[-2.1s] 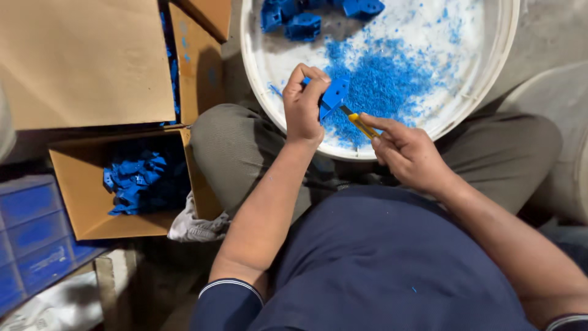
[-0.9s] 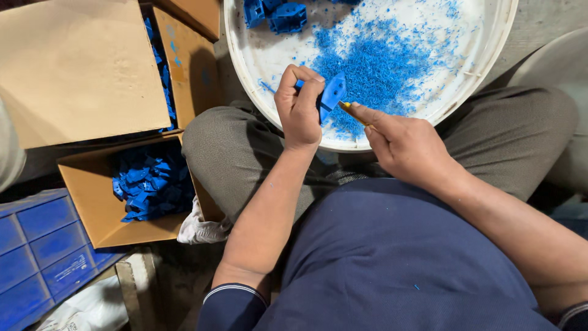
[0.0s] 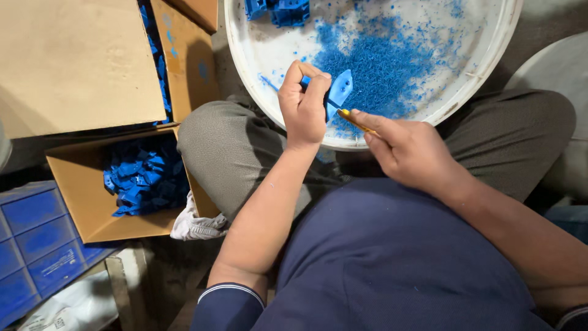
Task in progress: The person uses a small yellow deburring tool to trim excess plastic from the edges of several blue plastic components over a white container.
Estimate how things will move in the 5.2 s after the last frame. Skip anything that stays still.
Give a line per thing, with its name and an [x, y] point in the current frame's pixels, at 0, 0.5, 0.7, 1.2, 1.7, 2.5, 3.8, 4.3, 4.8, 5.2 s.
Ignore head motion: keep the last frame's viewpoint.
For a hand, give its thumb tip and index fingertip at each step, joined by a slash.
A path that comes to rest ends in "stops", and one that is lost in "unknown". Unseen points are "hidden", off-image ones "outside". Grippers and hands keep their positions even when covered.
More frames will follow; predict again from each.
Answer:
yellow utility knife: [353, 119] [351, 120] [351, 115] [353, 118] [371, 100] [350, 126] [362, 130] [374, 89] [356, 94] [361, 99]
blue plastic component: [336, 93] [333, 96] [332, 96] [334, 95] [335, 88] [333, 94] [318, 109] [315, 112] [312, 115] [323, 128]
left hand: [323, 77]/[320, 86] [321, 80]/[317, 86] [321, 81]/[316, 87] [322, 79]/[319, 83] [330, 67]/[328, 66] [326, 75]/[320, 82] [313, 107]/[320, 89] unknown
right hand: [368, 136]/[355, 112] [368, 137]/[354, 115] [370, 137]/[353, 114] [373, 138]/[359, 114] [379, 119]/[375, 90] [365, 140]/[353, 118] [376, 159]/[352, 127] [362, 114]/[362, 101] [341, 127]/[349, 117] [359, 125]/[358, 116]

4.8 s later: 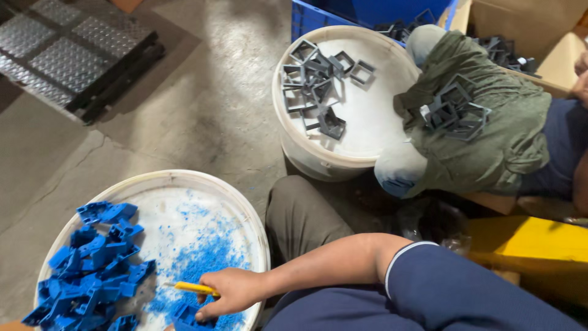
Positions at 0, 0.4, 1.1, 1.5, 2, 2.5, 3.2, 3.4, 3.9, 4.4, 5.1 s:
yellow utility knife: [194, 288] [193, 293] [227, 284] [223, 305] [217, 306] [215, 300] [210, 294] [210, 289] [217, 283] [219, 294] [218, 295]
blue plastic component: [193, 319] [199, 326] [193, 310] [196, 317] [196, 316] [192, 312] [186, 311] [188, 308] [184, 314] [191, 315] [194, 313]
left hand: [209, 315]/[197, 310] [220, 326]/[197, 312] [222, 318]/[189, 296] [221, 327]/[200, 302] [220, 324]/[200, 302] [220, 309]/[195, 298] [213, 303]/[188, 298] [215, 294]/[186, 295] [214, 307]/[185, 301] [219, 311]/[192, 299] [219, 309]/[193, 299]
right hand: [202, 319]/[207, 302] [203, 311]/[205, 301] [240, 281]/[230, 275] [232, 302]/[223, 297] [227, 304]/[219, 296] [225, 296]/[215, 292] [225, 290]/[211, 287] [223, 288]/[213, 282] [223, 285]/[217, 282] [225, 295]/[221, 287] [226, 294]/[220, 288]

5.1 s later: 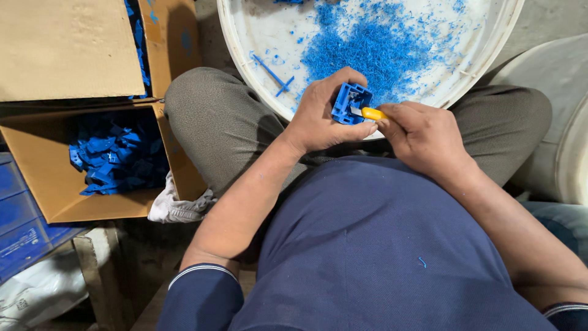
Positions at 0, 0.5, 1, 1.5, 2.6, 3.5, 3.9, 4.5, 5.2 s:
yellow utility knife: [372, 114] [384, 104] [378, 109] [377, 109] [375, 104] [369, 108] [380, 104] [376, 111] [374, 112]
left hand: [373, 128]/[364, 91] [370, 115]/[360, 82] [369, 117]/[364, 84] [370, 120]/[366, 88] [390, 119]/[363, 84] [386, 116]/[364, 85] [384, 118]/[364, 87] [378, 123]/[366, 89] [374, 126]/[366, 91]
right hand: [379, 122]/[380, 110] [388, 109]/[382, 108] [387, 111]/[387, 110] [385, 112]/[387, 113] [387, 108]/[383, 112] [382, 115]/[379, 115] [386, 110]/[381, 102] [382, 116]/[382, 116] [378, 117]/[380, 117]

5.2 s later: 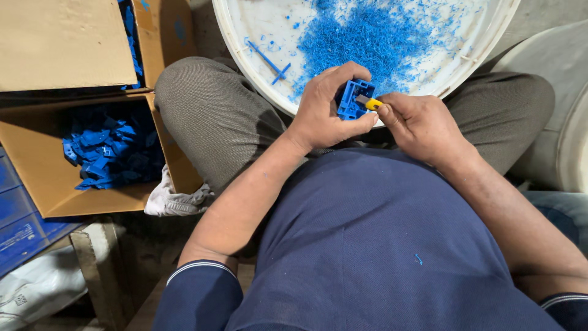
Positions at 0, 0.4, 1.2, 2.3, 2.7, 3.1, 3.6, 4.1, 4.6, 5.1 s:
right hand: [377, 109]/[379, 109] [375, 113]/[377, 114] [380, 106]/[380, 89] [379, 108]/[379, 91] [380, 108]/[378, 93] [378, 107]/[377, 99] [377, 112]/[372, 102] [375, 118]/[378, 101] [380, 111]/[379, 94] [382, 111]/[384, 101]

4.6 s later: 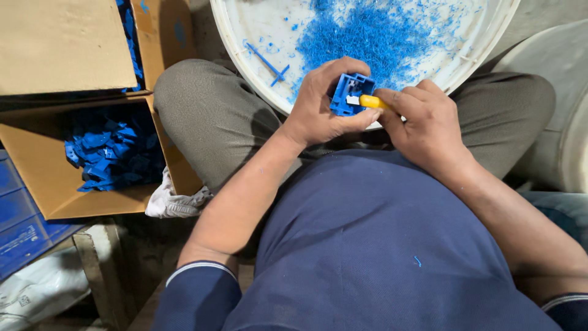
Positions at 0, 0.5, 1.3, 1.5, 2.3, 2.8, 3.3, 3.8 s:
yellow utility knife: [371, 102] [374, 105] [411, 94] [410, 96] [426, 78] [409, 66] [355, 78] [366, 76]
blue plastic component: [351, 95] [353, 97] [367, 123] [374, 116] [387, 88] [376, 90] [310, 87] [320, 90]
left hand: [374, 117]/[368, 78] [376, 122]/[370, 80] [399, 154]/[378, 93] [407, 145]/[379, 88] [393, 116]/[384, 62] [397, 105]/[381, 75] [307, 84]/[308, 60] [328, 87]/[323, 68]
right hand: [379, 110]/[377, 94] [380, 110]/[382, 100] [419, 100]/[402, 99] [410, 108]/[397, 102] [400, 89]/[401, 73] [393, 80]/[382, 78] [344, 91]/[338, 79] [345, 110]/[350, 94]

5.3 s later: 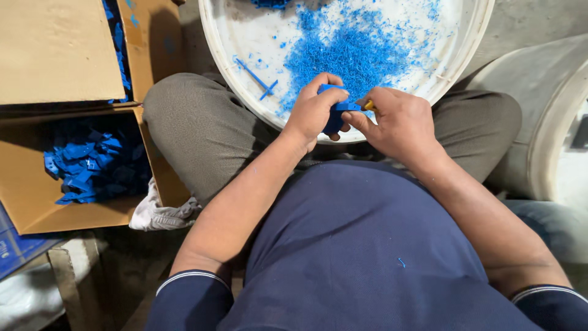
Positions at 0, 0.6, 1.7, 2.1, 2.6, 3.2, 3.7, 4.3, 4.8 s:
yellow utility knife: [369, 105] [370, 107] [373, 114] [427, 51] outside outside [379, 72] [402, 82] [424, 50]
blue plastic component: outside outside outside outside outside outside [352, 45] [373, 62] [342, 63]
left hand: [344, 93]/[343, 88] [347, 93]/[345, 91] [349, 94]/[346, 93] [97, 120]/[41, 110] [355, 58]/[346, 43] [354, 76]/[344, 53] [368, 66]/[357, 24] [370, 89]/[362, 48] [340, 72]/[332, 47]
right hand: [345, 116]/[364, 105] [346, 112]/[369, 107] [347, 120]/[357, 106] [404, 58]/[411, 57] outside outside [355, 86]/[368, 68] [391, 74]/[390, 69] [399, 62]/[400, 48]

